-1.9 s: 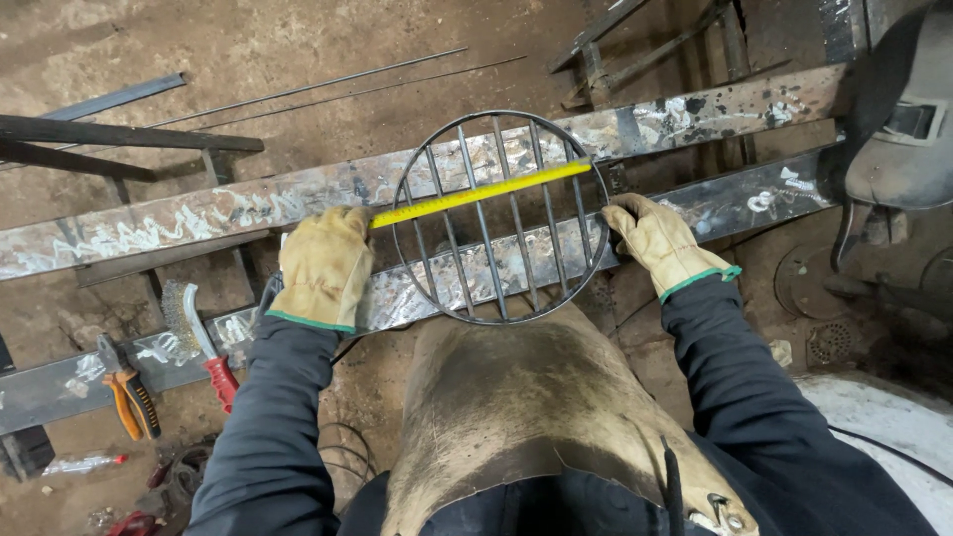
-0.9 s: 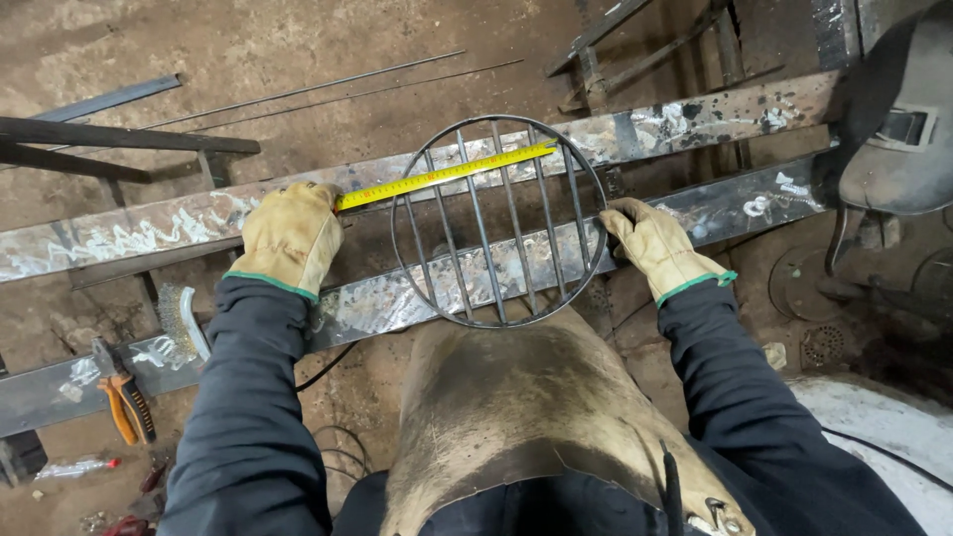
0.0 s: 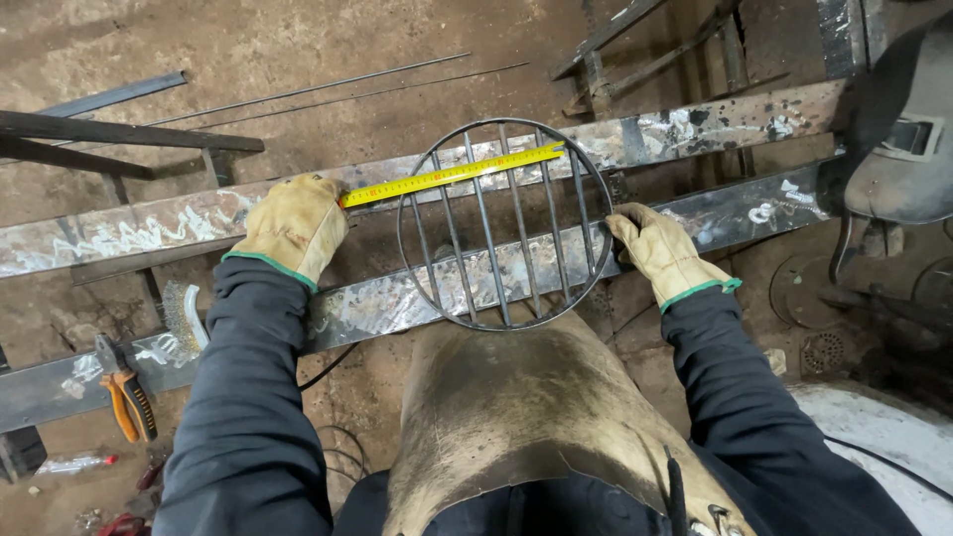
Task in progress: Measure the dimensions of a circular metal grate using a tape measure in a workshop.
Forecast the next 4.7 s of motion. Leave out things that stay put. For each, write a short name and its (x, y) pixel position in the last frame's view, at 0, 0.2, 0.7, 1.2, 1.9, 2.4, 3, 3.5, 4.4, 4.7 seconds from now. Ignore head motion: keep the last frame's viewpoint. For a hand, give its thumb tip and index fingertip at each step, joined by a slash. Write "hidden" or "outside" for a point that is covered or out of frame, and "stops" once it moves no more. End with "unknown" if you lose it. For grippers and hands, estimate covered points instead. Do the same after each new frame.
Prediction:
red tape measure with yellow blade: (340, 199) (338, 199) (340, 198) (346, 229) (378, 312) (377, 315) stops
left hand: (329, 207)/(337, 203) (329, 205)/(338, 201) (331, 205)/(340, 200) (350, 234)/(354, 225) (366, 319)/(374, 308) (366, 320)/(374, 308) (368, 323)/(375, 312) (361, 332)/(372, 318) stops

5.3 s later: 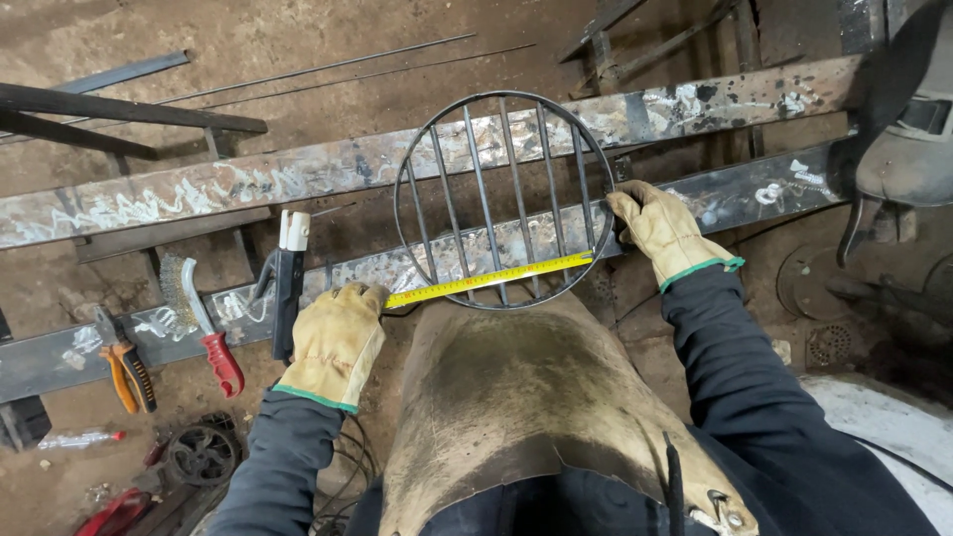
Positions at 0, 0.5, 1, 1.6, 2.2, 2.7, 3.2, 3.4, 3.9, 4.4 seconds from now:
red tape measure with yellow blade: (383, 302) (384, 303) (384, 304) (382, 297) (396, 266) (402, 259) (403, 259) (402, 259) (389, 245) (385, 220)
left hand: (366, 313)/(378, 298) (366, 315)/(381, 295) (366, 315)/(379, 299) (370, 306)/(379, 294) (386, 277)/(393, 261) (390, 270)/(396, 255) (391, 269)/(398, 258) (390, 270)/(397, 258) (378, 258)/(386, 242) (372, 230)/(380, 216)
right hand: (616, 198)/(617, 197) (617, 197)/(617, 198) (617, 200)/(618, 198) (617, 199)/(617, 200) (622, 196)/(622, 191) (607, 217)/(624, 184) (606, 218)/(623, 184) (625, 202)/(626, 188) (615, 214)/(625, 195) (620, 212)/(626, 194)

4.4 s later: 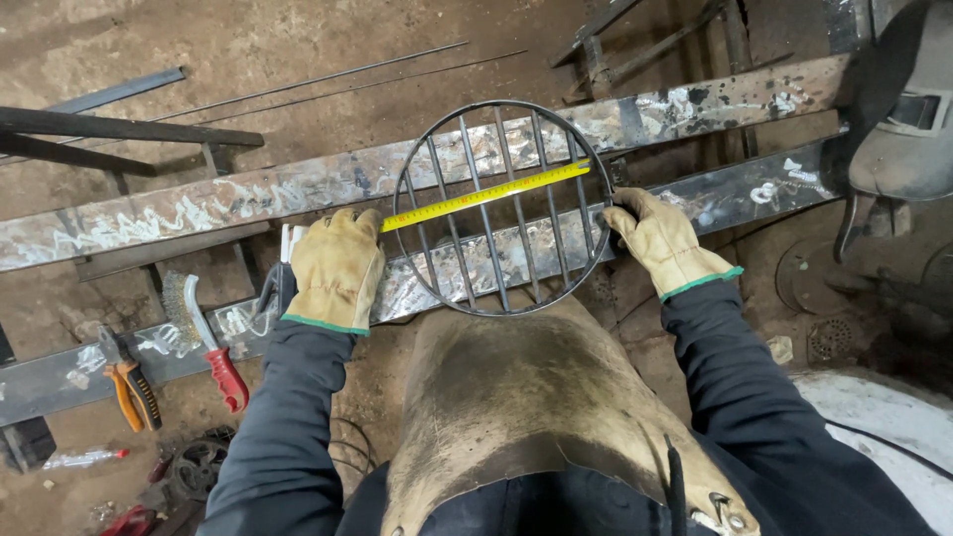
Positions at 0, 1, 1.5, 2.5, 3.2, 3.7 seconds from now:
red tape measure with yellow blade: (378, 226) (379, 216) (372, 233) (410, 393) (413, 459) outside
left hand: (365, 236)/(373, 223) (365, 228)/(375, 211) (374, 246)/(372, 214) (416, 401)/(411, 399) (400, 448)/(404, 447) outside/(293, 523)
right hand: (612, 211)/(618, 193) (614, 210)/(620, 195) (614, 212)/(619, 195) (502, 270)/(510, 260) (378, 386)/(382, 375) outside

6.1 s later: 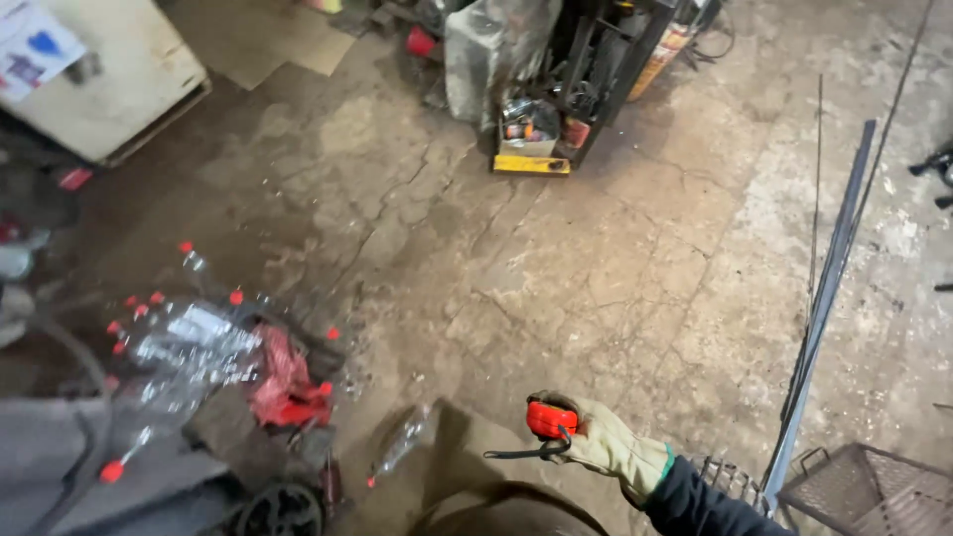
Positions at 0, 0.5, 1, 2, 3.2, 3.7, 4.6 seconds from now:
red tape measure with yellow blade: (552, 420) (570, 439) (512, 471) (331, 389) (417, 506) stops
right hand: (547, 445)/(533, 404) (557, 463)/(556, 432) (502, 511)/(524, 418) (521, 478)/(523, 424) (556, 468)/(563, 415) (592, 449)/(588, 435) (549, 456)/(546, 382)

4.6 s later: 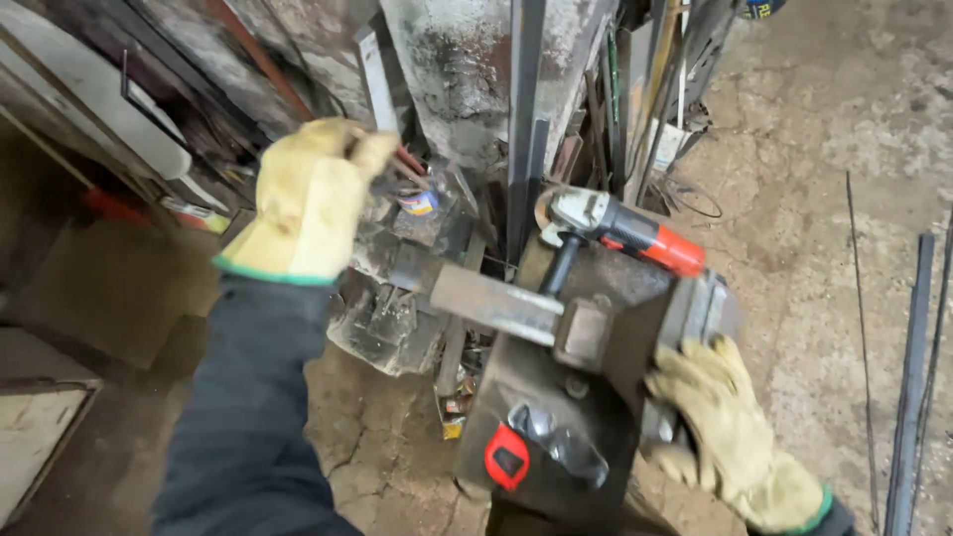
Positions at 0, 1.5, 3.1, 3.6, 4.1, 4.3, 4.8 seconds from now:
red tape measure with yellow blade: (506, 457) (666, 394) hidden hidden hidden outside outside
left hand: (394, 141)/(381, 147) (724, 406)/(715, 391) unknown
right hand: (649, 452)/(657, 379) outside outside outside outside outside outside

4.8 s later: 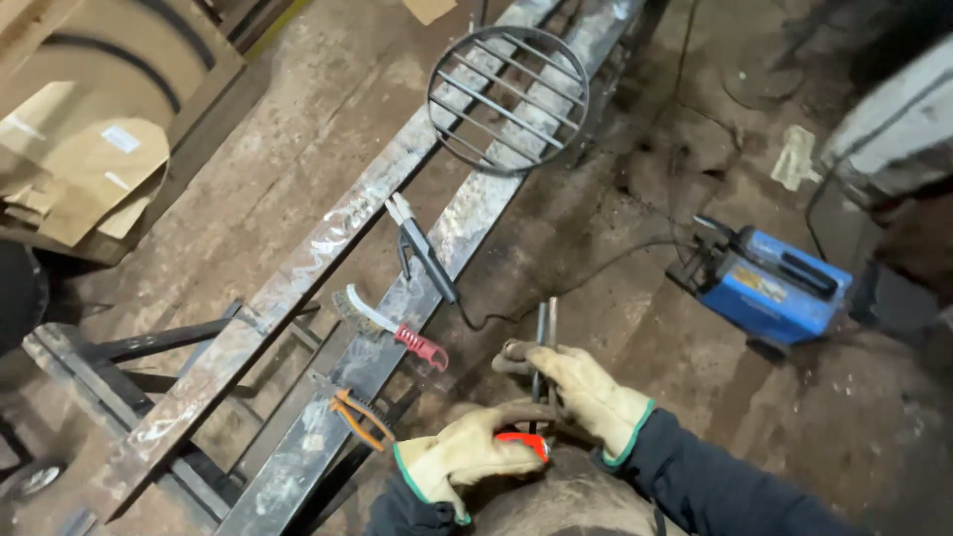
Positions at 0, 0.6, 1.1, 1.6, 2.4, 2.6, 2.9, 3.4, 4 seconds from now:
red tape measure with yellow blade: (521, 445) (558, 312) (593, 286) (617, 275) (615, 256) (613, 264) (613, 256) (619, 239) (621, 250)
short rusty metal rod: (552, 345) (618, 179) (555, 112) (557, 103) (553, 121) (557, 117) (557, 117) (557, 120) (548, 125)
short dark gray metal rod: (539, 357) (527, 250) (537, 258) (548, 259) (550, 239) (545, 246) (545, 239) (552, 224) (553, 236)
left hand: (533, 463)/(548, 417) (579, 324)/(563, 292) (620, 285)/(585, 271) (636, 269)/(596, 263) (634, 244)/(598, 248) (635, 255)/(596, 254) (633, 247)/(595, 248) (634, 226)/(601, 231) (637, 240)/(602, 242)
right hand: (538, 352)/(513, 352) (600, 204)/(585, 195) (568, 118)/(567, 111) (572, 127)/(559, 117) (555, 126)/(560, 121) stops

